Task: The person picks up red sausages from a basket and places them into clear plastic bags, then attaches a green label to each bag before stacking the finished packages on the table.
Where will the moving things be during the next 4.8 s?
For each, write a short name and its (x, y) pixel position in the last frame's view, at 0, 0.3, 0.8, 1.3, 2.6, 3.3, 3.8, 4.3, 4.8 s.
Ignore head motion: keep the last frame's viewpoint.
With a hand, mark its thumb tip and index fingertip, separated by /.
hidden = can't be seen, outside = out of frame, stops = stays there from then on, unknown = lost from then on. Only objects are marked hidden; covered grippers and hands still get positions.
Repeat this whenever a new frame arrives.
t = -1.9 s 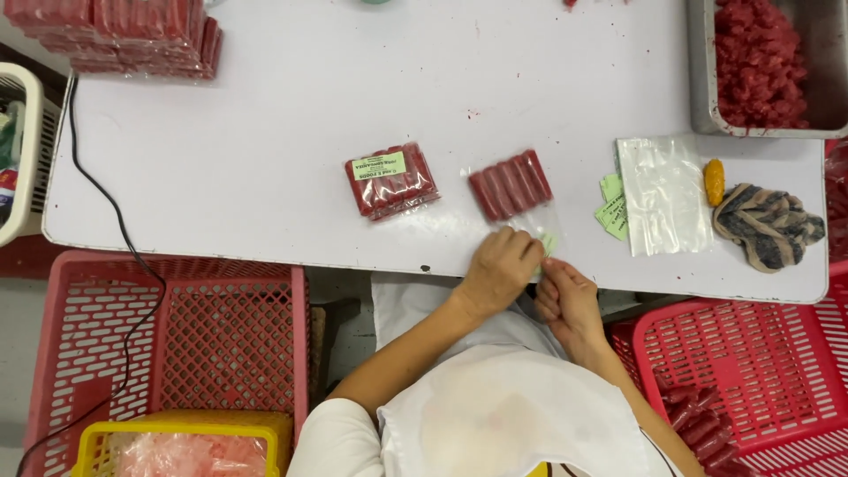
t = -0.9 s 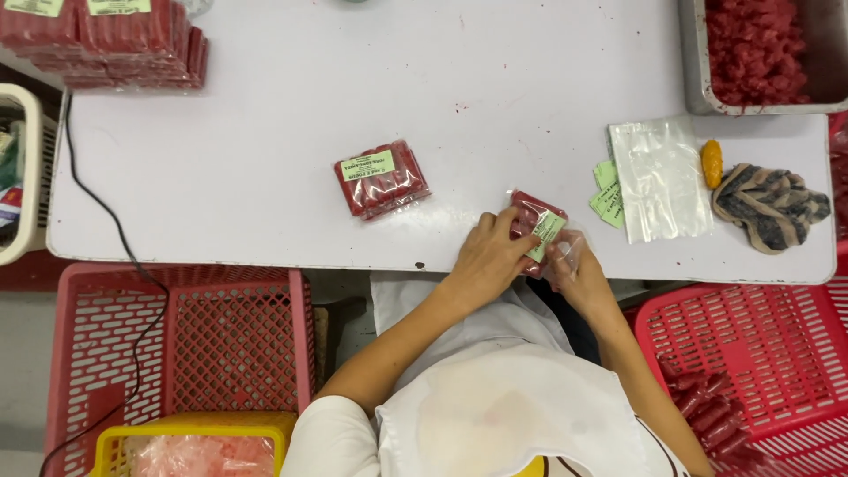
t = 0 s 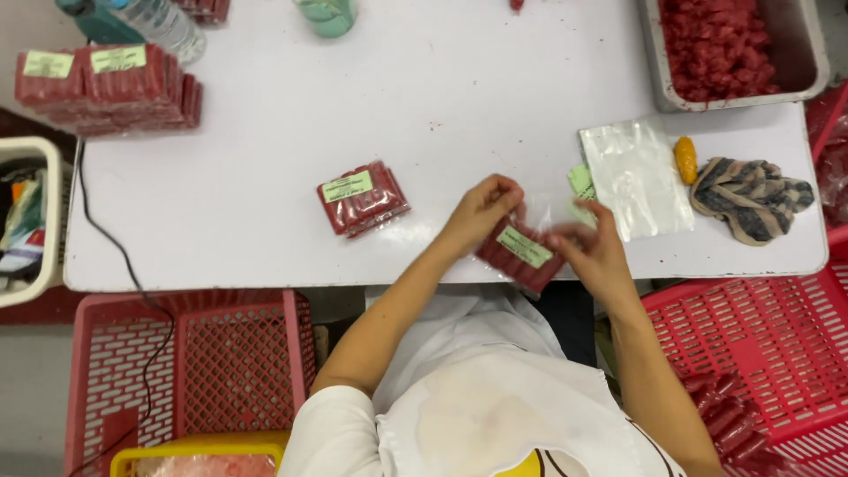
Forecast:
clear bag of red sausages: (522, 252) (501, 205) (479, 232) (490, 217) (350, 197) stops
green paper label: (523, 246) hidden hidden hidden (341, 183) stops
clear plastic bag: (635, 178) (635, 178) (635, 178) (635, 178) (635, 178) (659, 180) (555, 123) (495, 178) (482, 171)
left hand: (523, 198)/(523, 196) (479, 204)/(475, 200) (487, 213)/(478, 194) (457, 228)/(462, 207) (646, 260)/(644, 261) (652, 228)/(661, 225) (579, 162)/(592, 172) (515, 207)/(523, 206) (511, 200)/(514, 202)
right hand: (546, 241)/(574, 202) (507, 200)/(501, 189) (480, 247)/(474, 222) (494, 231)/(492, 199) (648, 308)/(642, 297) (682, 361)/(682, 349) (736, 411)/(743, 402) (701, 387)/(706, 374) (715, 383)/(723, 370)

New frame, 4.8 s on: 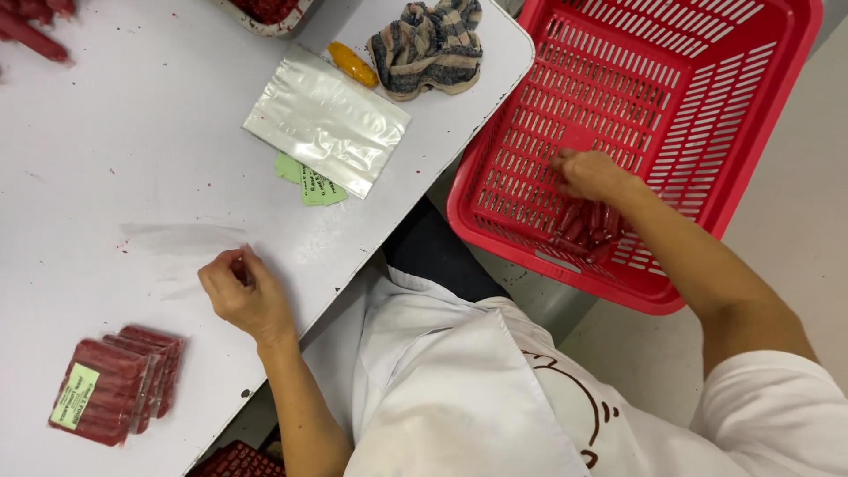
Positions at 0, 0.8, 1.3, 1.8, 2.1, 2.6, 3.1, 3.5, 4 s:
clear plastic bag: (186, 257) (168, 271) (200, 248) (196, 239) (174, 262) (170, 268) (228, 284) (233, 300) (256, 272)
bunch of red sausages: (578, 186) (544, 193) (250, 281) (266, 255) (267, 251) (253, 259) (224, 291) (230, 304) (247, 281)
left hand: (240, 252)/(237, 258) (243, 271)/(246, 268) (270, 250)/(266, 236) (260, 254)/(255, 242) (212, 263)/(215, 251) (244, 284)/(244, 280) (274, 286)/(274, 277) (286, 288)/(291, 270) (231, 304)/(221, 299)
right hand: (560, 193)/(558, 175) (547, 185)/(551, 170) (280, 286)/(261, 247) (286, 269)/(288, 244) (283, 261)/(273, 240) (267, 265)/(264, 243) (270, 282)/(258, 273) (279, 318)/(286, 305) (278, 265)/(246, 251)

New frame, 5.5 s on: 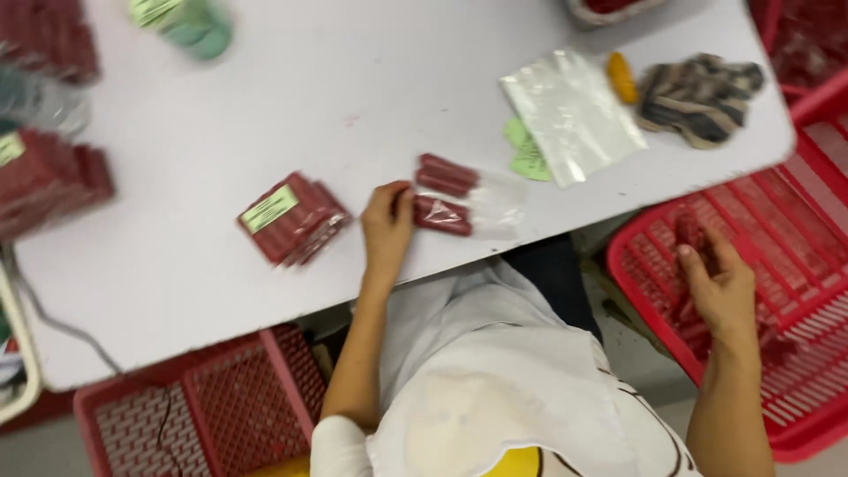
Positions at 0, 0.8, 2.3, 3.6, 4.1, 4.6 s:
clear plastic bag: (464, 199) (434, 202) (397, 196) (418, 179) (416, 187) (416, 187)
bunch of red sausages: (444, 195) (426, 205) (389, 191) (409, 166) (405, 174) (405, 174)
single red sausage: (689, 236) (446, 206) hidden hidden hidden hidden
green paper label: hidden hidden (516, 167) (522, 166) (519, 207) (504, 242)
left hand: (407, 194)/(409, 186) (408, 201)/(410, 178) (423, 258)/(420, 261) (419, 189)/(423, 179) (501, 255)/(494, 224) (459, 241)/(465, 228)
right hand: (686, 250)/(703, 226) (466, 217)/(467, 210) (405, 218)/(406, 183) (540, 180)/(538, 175) (544, 222)/(538, 215) (516, 241)/(514, 242)

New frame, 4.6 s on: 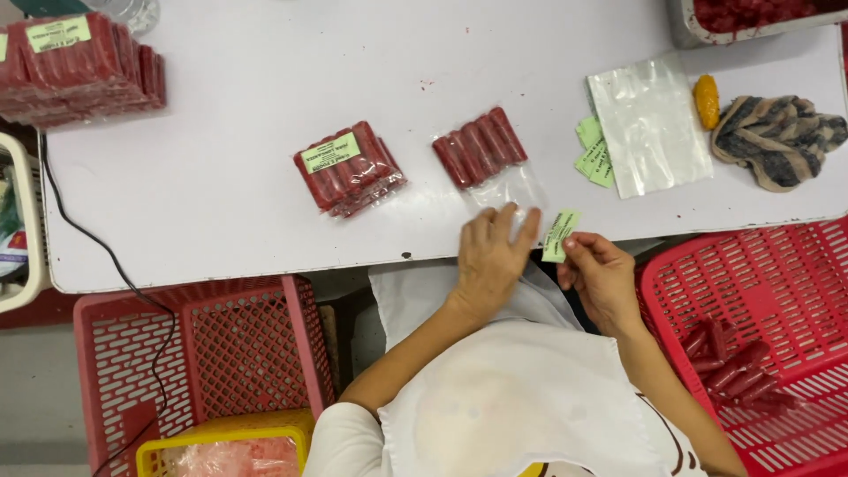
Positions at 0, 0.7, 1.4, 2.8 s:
clear plastic bag: (486, 162) (494, 198) (493, 196) (482, 205)
bunch of red sausages: (478, 147) (489, 196) (483, 187) hidden
green paper label: (560, 236) (503, 202) hidden hidden
left hand: (525, 223)/(536, 210) (483, 224)/(477, 191) (548, 193)/(549, 180) (493, 206)/(487, 184)
right hand: (568, 239)/(566, 239) (518, 210)/(524, 223) (520, 264)/(513, 241) (486, 206)/(483, 186)

